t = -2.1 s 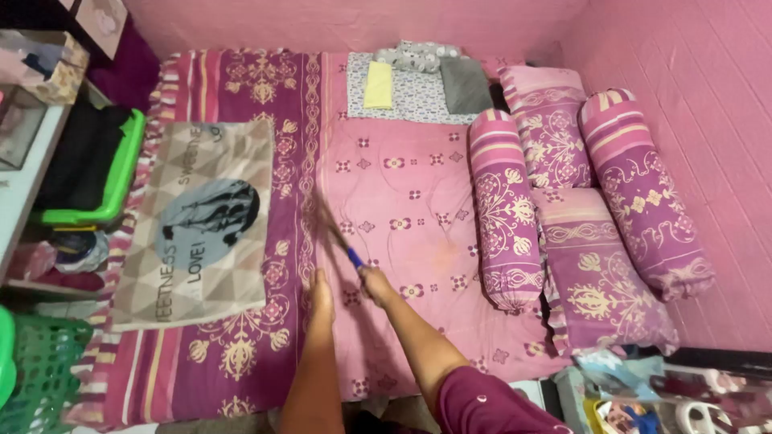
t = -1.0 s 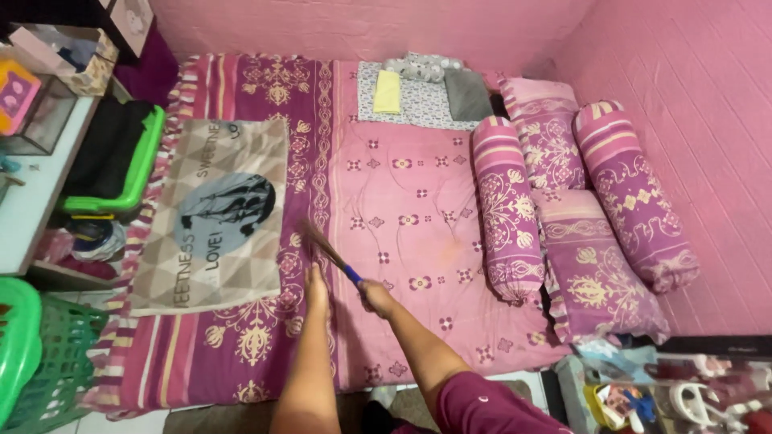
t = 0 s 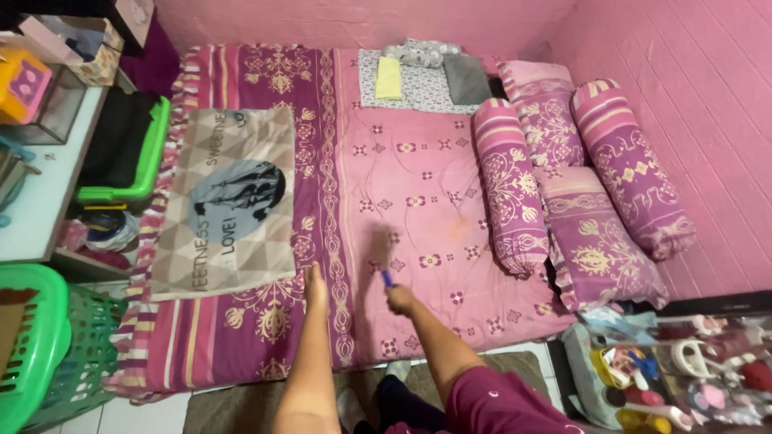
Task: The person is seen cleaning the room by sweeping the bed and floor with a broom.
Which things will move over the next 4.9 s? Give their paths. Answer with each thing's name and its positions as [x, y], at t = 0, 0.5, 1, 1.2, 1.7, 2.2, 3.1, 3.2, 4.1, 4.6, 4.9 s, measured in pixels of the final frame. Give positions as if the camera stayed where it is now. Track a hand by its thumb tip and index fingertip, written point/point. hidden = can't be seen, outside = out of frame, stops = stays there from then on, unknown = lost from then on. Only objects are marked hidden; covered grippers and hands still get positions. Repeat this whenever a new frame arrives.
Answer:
stick broom with blue handle: [385, 265] [420, 260] [386, 276] [432, 302] [446, 303] [409, 333] outside outside outside outside outside
left hand: [314, 261]/[307, 264] [322, 277]/[313, 279] [330, 300]/[324, 298] [342, 320]/[334, 315] [346, 344]/[336, 341] [363, 362]/[354, 354] outside outside outside outside outside
right hand: [385, 286]/[384, 291] [415, 287]/[413, 289] [404, 315]/[401, 315] [430, 329]/[434, 331] [453, 337]/[451, 341] [449, 375]/[446, 379] outside outside outside outside outside

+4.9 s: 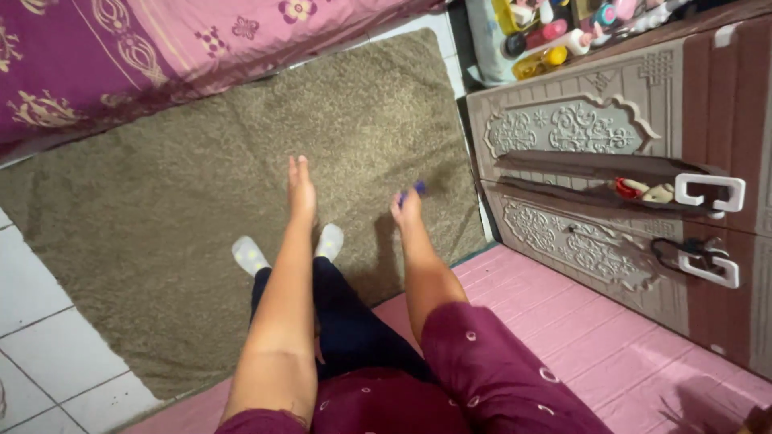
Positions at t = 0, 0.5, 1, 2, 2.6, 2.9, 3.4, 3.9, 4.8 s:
stick broom with blue handle: [423, 186] [429, 220] [402, 126] [409, 248] [407, 232] [406, 166] [387, 223] [398, 263] [391, 158]
left hand: [301, 159]/[291, 155] [311, 154]/[300, 151] [317, 157]/[305, 154] [297, 128]/[287, 122] [302, 135]/[293, 127] [308, 157]/[299, 150] [347, 176]/[334, 167] [349, 178]/[337, 165] [341, 170]/[327, 160]
right hand: [410, 185]/[406, 190] [402, 210]/[400, 215] [390, 172]/[383, 175] [393, 244]/[384, 249] [382, 236]/[378, 239] [379, 178]/[378, 181] [358, 227]/[352, 229] [370, 264]/[370, 266] [364, 201]/[369, 197]

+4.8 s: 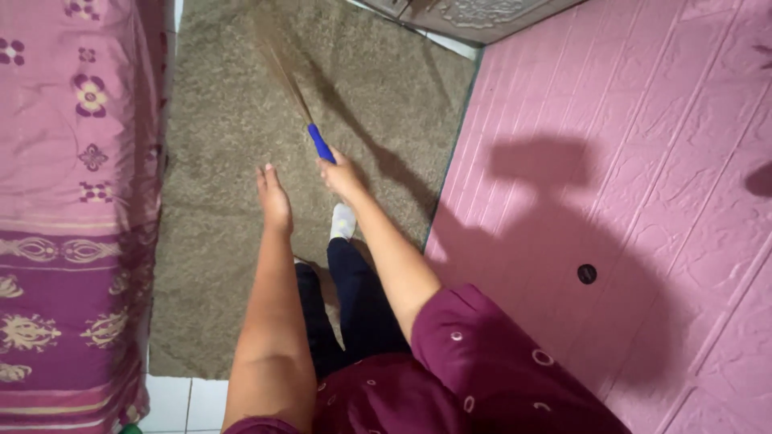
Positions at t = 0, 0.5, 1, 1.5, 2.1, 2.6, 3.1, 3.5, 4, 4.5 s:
stick broom with blue handle: [299, 104] [320, 141] [410, 177] [357, 152] [338, 112] [294, 39] outside outside [279, 26] [269, 33]
left hand: [268, 166]/[259, 166] [258, 162]/[247, 162] [241, 168]/[233, 165] [221, 178]/[216, 172] [218, 156]/[211, 151] [218, 103]/[213, 105] [235, 80]/[225, 85] [246, 80]/[235, 85] [226, 68]/[217, 68] [244, 93]/[235, 88]
right hand: [321, 161]/[324, 151] [316, 181]/[317, 168] [387, 191]/[387, 193] [346, 196]/[348, 201] [329, 157]/[338, 153] [307, 102]/[319, 87] [286, 39]/[290, 32] [290, 44]/[294, 27] [303, 82]/[305, 77] [297, 73]/[299, 78]

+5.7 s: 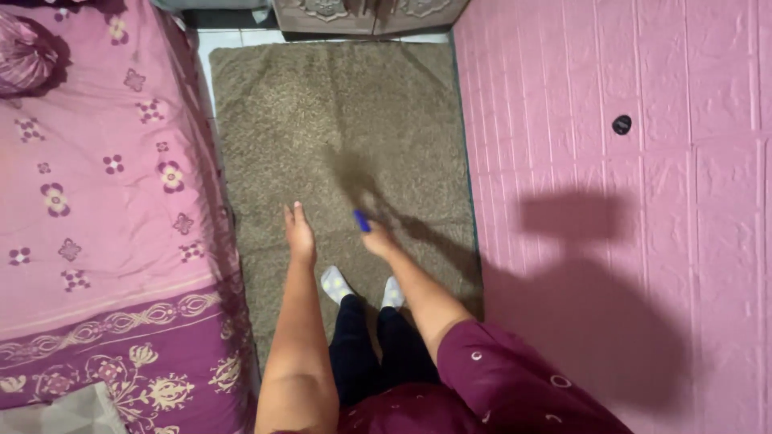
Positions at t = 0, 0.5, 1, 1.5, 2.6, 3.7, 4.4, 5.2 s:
stick broom with blue handle: [352, 201] [444, 200] [394, 176] [348, 200] [402, 212] [387, 212] [379, 218] [332, 205]
left hand: [297, 204]/[286, 204] [297, 209]/[287, 209] [304, 208]/[294, 208] [317, 216]/[306, 213] [318, 223]/[305, 221] [290, 240]/[280, 237] [275, 252]/[266, 247] [271, 223]/[262, 222]
right hand: [363, 232]/[364, 225] [432, 219]/[433, 221] [396, 214]/[403, 207] [362, 238]/[361, 229] [392, 229]/[398, 235] [384, 244]/[393, 238] [366, 242]/[371, 240] [334, 233]/[339, 226]

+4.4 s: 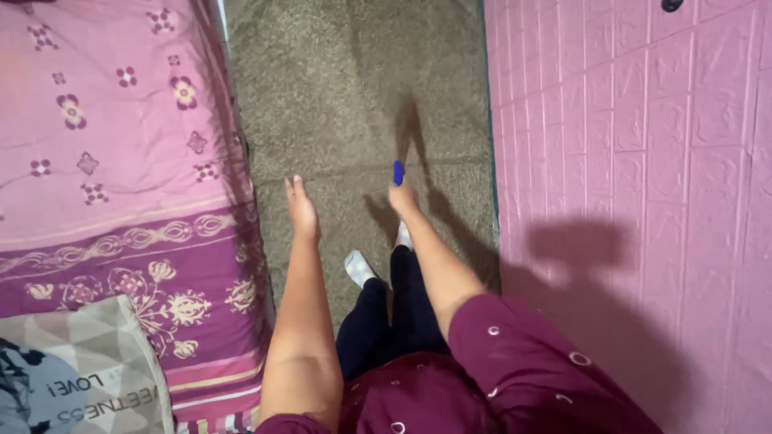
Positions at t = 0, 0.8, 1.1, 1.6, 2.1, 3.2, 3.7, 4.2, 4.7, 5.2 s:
stick broom with blue handle: [401, 157] [352, 144] [392, 64] [317, 35] [311, 48] [445, 163] [358, 187] [364, 227] [446, 202] [379, 206]
left hand: [296, 178]/[287, 177] [291, 150]/[282, 153] [312, 121]/[301, 127] [327, 110]/[316, 120] [327, 109]/[317, 120] [303, 178]/[292, 180] [326, 194]/[313, 193] [346, 204]/[332, 203] [347, 204]/[332, 203] [337, 210]/[324, 209]
right hand: [386, 180]/[391, 181] [354, 173]/[358, 167] [396, 111]/[402, 107] [353, 84]/[356, 74] [345, 86]/[347, 84] [425, 181]/[426, 179] [376, 224]/[381, 219] [375, 257]/[375, 254] [425, 223]/[427, 226] [382, 238]/[388, 234]

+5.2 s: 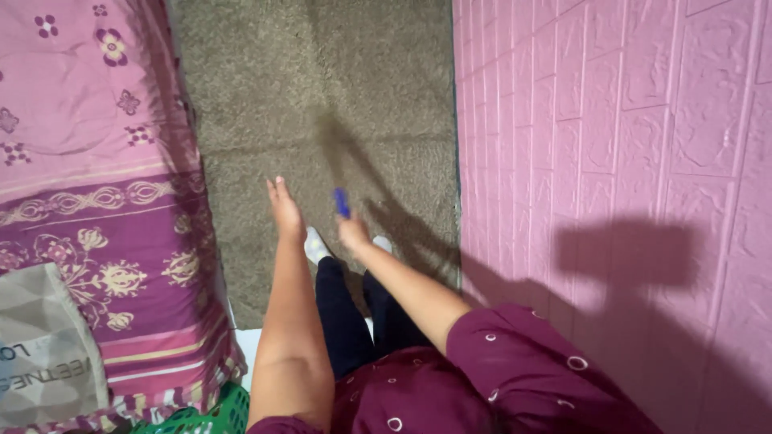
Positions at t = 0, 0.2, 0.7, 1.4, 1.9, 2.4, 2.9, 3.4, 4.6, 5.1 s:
stick broom with blue handle: [337, 181] [390, 187] [359, 172] [340, 195] [305, 241] [375, 240] [375, 241] [329, 235] [319, 296] [397, 187]
left hand: [278, 179]/[269, 179] [279, 190]/[270, 189] [262, 216]/[253, 214] [259, 238]/[249, 235] [263, 254]/[252, 249] [274, 251]/[265, 245] [274, 248]/[264, 242] [266, 248]/[255, 242] [281, 246]/[271, 243] [278, 248]/[267, 244]
right hand: [339, 215]/[347, 212] [358, 208]/[363, 212] [354, 202]/[357, 205] [349, 233]/[352, 228] [319, 267]/[319, 264] [366, 260]/[365, 268] [360, 265]/[365, 264] [344, 269]/[346, 259] [325, 317]/[324, 308] [390, 218]/[399, 204]

